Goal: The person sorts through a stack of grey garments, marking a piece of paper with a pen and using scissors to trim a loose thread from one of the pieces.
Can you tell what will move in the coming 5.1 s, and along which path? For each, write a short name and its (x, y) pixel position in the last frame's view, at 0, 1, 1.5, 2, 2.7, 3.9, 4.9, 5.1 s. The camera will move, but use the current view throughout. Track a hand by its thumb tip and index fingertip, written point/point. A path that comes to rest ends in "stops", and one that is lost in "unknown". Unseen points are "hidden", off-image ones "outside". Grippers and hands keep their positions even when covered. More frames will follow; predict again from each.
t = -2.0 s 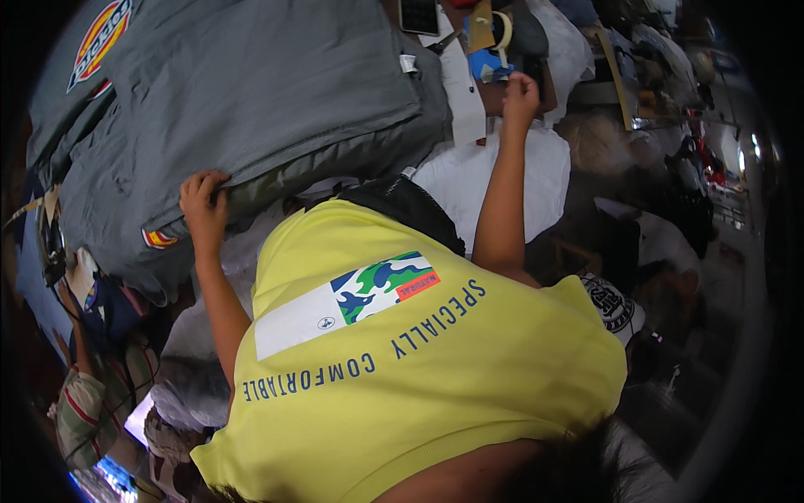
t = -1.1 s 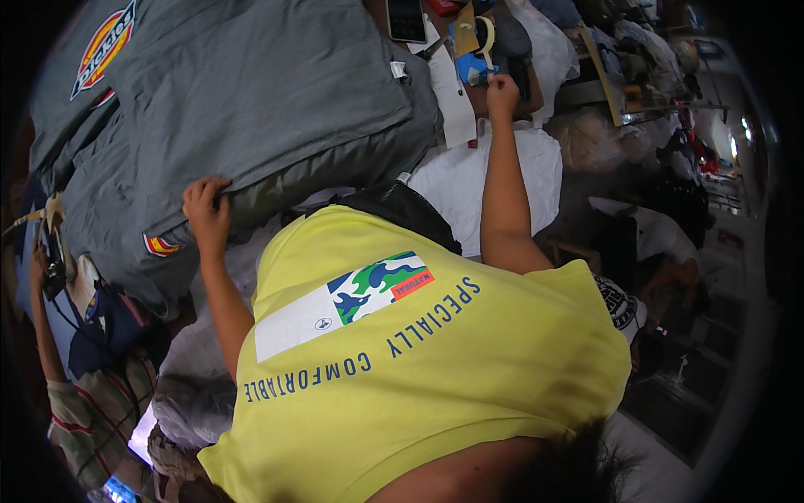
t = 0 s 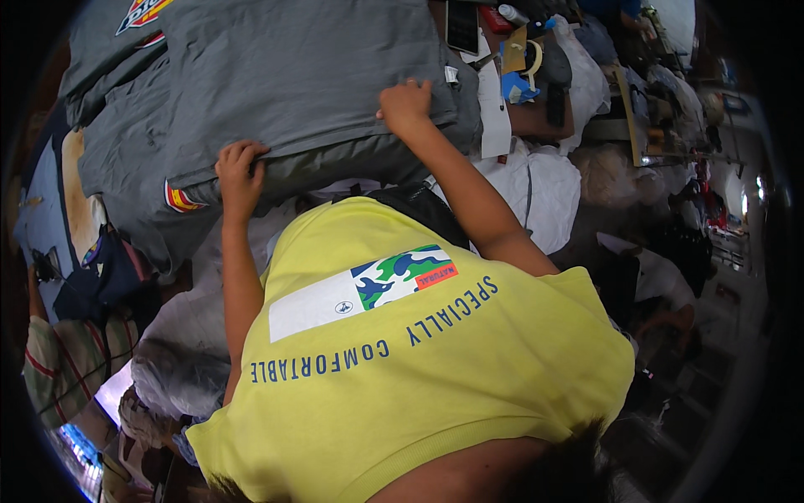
grey T-shirt: (308, 75) (302, 59) (305, 58) (305, 58) (277, 56) (313, 114) (328, 95) (326, 96)
left hand: (260, 162)/(262, 149) (160, 139)/(164, 137) (158, 140)/(167, 136) (159, 148)/(159, 143) (155, 148)/(158, 141) (152, 216)/(156, 210) (192, 148)/(196, 141) (194, 148)/(195, 141)
right hand: (386, 111)/(396, 96) (448, 73)/(449, 70) (453, 71)/(449, 72) (467, 65)/(450, 70) (476, 63)/(456, 70) (556, 128)/(552, 119) (539, 80)/(536, 80) (541, 86)/(537, 85)

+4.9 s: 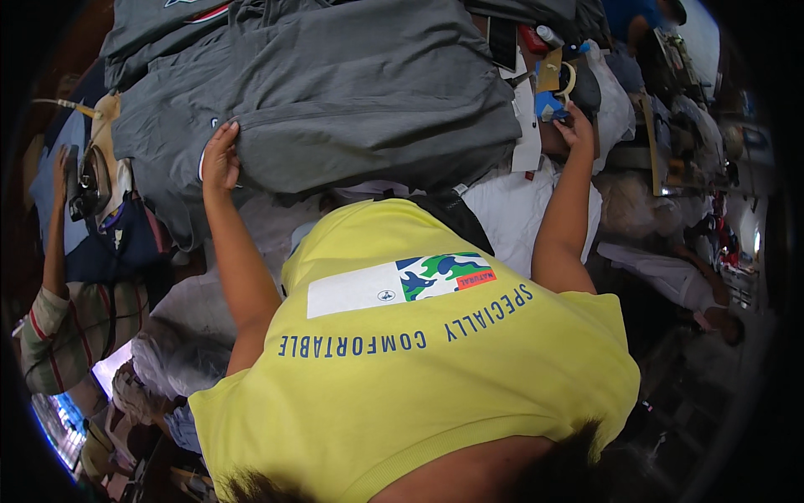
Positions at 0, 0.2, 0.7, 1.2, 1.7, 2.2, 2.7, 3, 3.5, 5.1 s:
grey T-shirt: (371, 94) (369, 94) (370, 94) (370, 97) (369, 93) (354, 98) (342, 97) (342, 97) (360, 103) (383, 97)
small piece of masking tape: hidden hidden (564, 108) (564, 110) (566, 126) (354, 98) (244, 147) (241, 146) (248, 139) (238, 153)
left hand: (232, 127)/(236, 121) (233, 127)/(236, 121) (236, 126)/(237, 120) (234, 127)/(235, 121) (237, 126)/(237, 120) (240, 136)/(237, 122) (240, 139)/(237, 123) (242, 137)/(239, 122) (244, 138)/(234, 124) (458, 90)/(446, 78)
right hand: (569, 101)/(566, 101) (570, 107)/(567, 106) (559, 113)/(560, 115) (559, 113)/(561, 115) (566, 124)/(567, 126) (365, 104)/(365, 92) (252, 144)/(242, 128) (254, 141)/(245, 118) (263, 136)/(265, 108) (551, 115)/(550, 118)

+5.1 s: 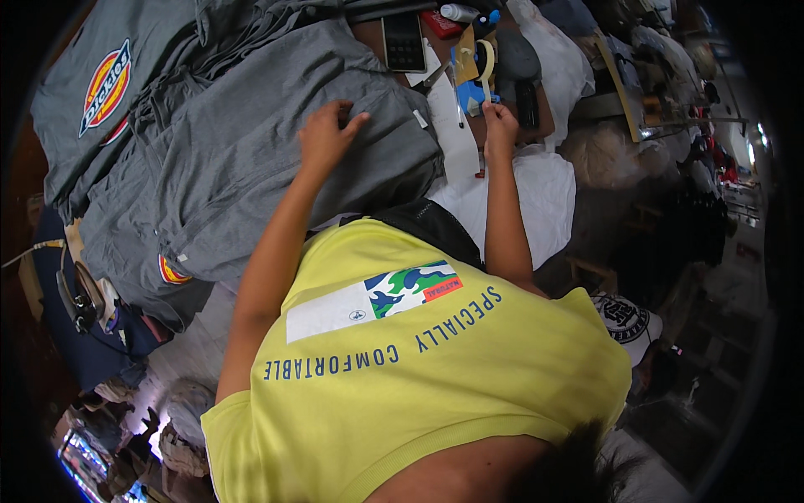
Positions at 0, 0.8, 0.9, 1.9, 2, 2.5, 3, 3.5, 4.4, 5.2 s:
grey T-shirt: (289, 157) (280, 153) (278, 153) (280, 169) (283, 170) (288, 184) (234, 148) (231, 159) (236, 246) (382, 240)
small piece of masking tape: (182, 257) (182, 257) (182, 257) (182, 257) (182, 257) (194, 284) hidden hidden hidden hidden
small piece of masking tape: (487, 96) (366, 122) (361, 121) (316, 178) (316, 178) (316, 178) hidden hidden hidden hidden
left hand: (362, 121)/(349, 109) (359, 125)/(347, 108) (360, 125)/(348, 109) (191, 263)/(187, 263) (193, 265)/(191, 263) (195, 289)/(196, 276) (102, 231)/(126, 216) (136, 263)/(99, 223) (59, 239)/(40, 211) (212, 74)/(232, 52)
right hand: (485, 103)/(484, 107) (384, 109)/(364, 91) (382, 108)/(359, 88) (412, 123)/(420, 109) (418, 128)/(423, 114) (443, 143)/(438, 128) (405, 48)/(396, 51) (404, 106)/(412, 48) (610, 228)/(639, 177) (596, 238)/(596, 231)

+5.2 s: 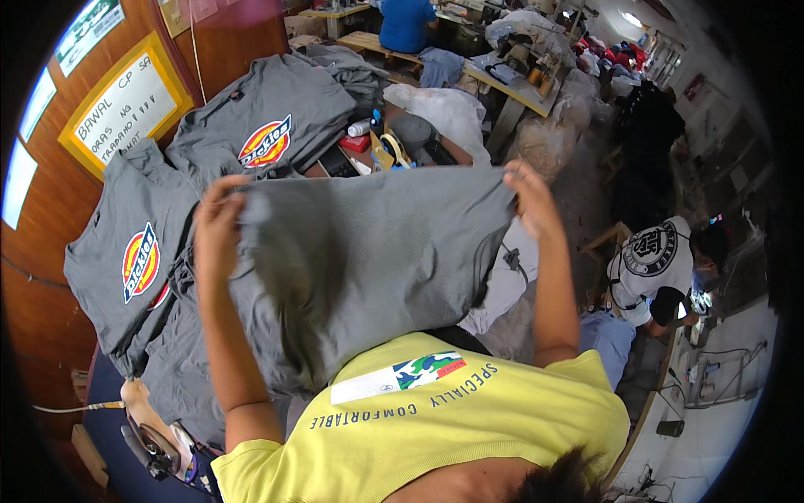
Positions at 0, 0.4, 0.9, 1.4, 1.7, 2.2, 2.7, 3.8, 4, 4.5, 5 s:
grey T-shirt: (371, 258) (472, 287) (520, 269) hidden hidden hidden hidden hidden hidden hidden hidden
grey T-shirt: (299, 258) (299, 258) (299, 258) (299, 258) (299, 258) (297, 279) (296, 281) (269, 291) (281, 284) (293, 292) (286, 296)
left hand: (242, 206)/(249, 191) (470, 270)/(484, 240) (465, 295)/(490, 280) (298, 315)/(293, 301) (270, 355)/(260, 349) (244, 368)/(231, 372) (241, 359)/(232, 358) (128, 303)/(114, 302) (204, 350)/(186, 348) (249, 402)/(246, 406) (254, 404)/(255, 400)
right hand: (504, 176)/(503, 174) (501, 246)/(488, 236) (543, 229)/(534, 223) (394, 34)/(381, 26) (325, 107)/(319, 106) (360, 227)/(363, 225) (373, 203)/(373, 201) (305, 155)/(304, 130) (359, 207)/(353, 195) (387, 236)/(383, 223) (392, 229)/(387, 222)

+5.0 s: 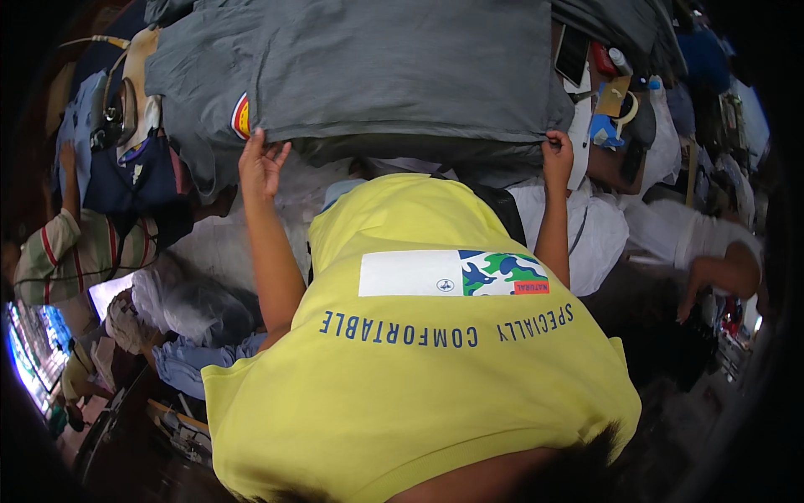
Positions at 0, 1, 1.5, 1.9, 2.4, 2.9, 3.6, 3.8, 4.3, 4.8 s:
grey T-shirt: (402, 69) (394, 45) (371, 53) (367, 59) (376, 51) (366, 28) (363, 38) (363, 40) (368, 41) (367, 45)
black-handled scissors: (579, 97) (579, 97) (579, 97) (579, 97) (579, 98) (585, 100) (548, 119) (548, 119) (469, 139) (462, 140)
left hand: (256, 131)/(260, 127) (168, 80)/(171, 76) (330, 106)/(335, 108) (373, 133)/(372, 138) (390, 128)/(384, 139) (333, 72)/(340, 80) (379, 100)/(368, 82) (376, 118)/(367, 113) (415, 111)/(407, 99) (418, 115)/(411, 101)
right hand: (544, 142)/(548, 133) (508, 151)/(511, 146) (575, 118)/(580, 119) (557, 97)/(568, 106) (560, 108)/(568, 108) (578, 110)/(583, 104) (544, 131)/(554, 116) (534, 130)/(546, 113) (456, 175)/(475, 135) (453, 170)/(466, 133)

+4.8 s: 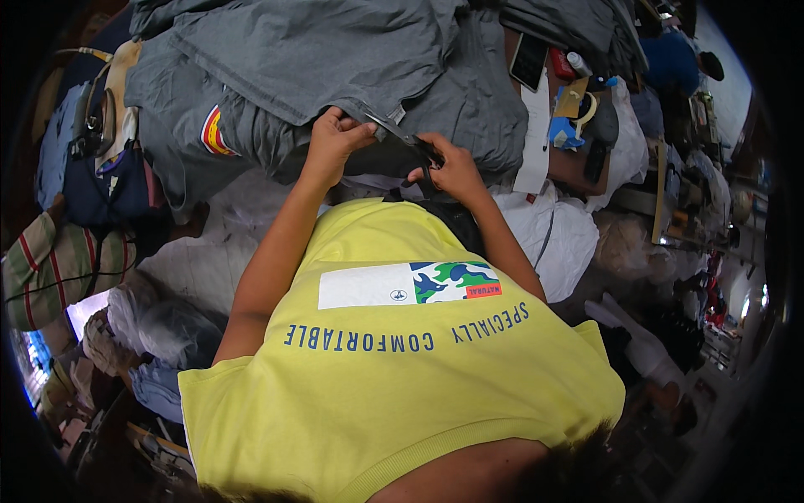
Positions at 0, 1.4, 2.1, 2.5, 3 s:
grey T-shirt: (327, 60) (323, 56) (326, 57) (336, 72) (332, 77)
black-handled scissors: (408, 140) (405, 132) (407, 111) (434, 143) (430, 140)
left hand: (372, 124)/(366, 111) (365, 118)/(362, 109) (376, 123)/(375, 115) (348, 110)/(349, 117) (303, 122)/(301, 115)
right hand: (409, 177)/(422, 141) (406, 167)/(420, 134) (400, 148)/(414, 122) (439, 163)/(446, 143) (421, 160)/(434, 132)

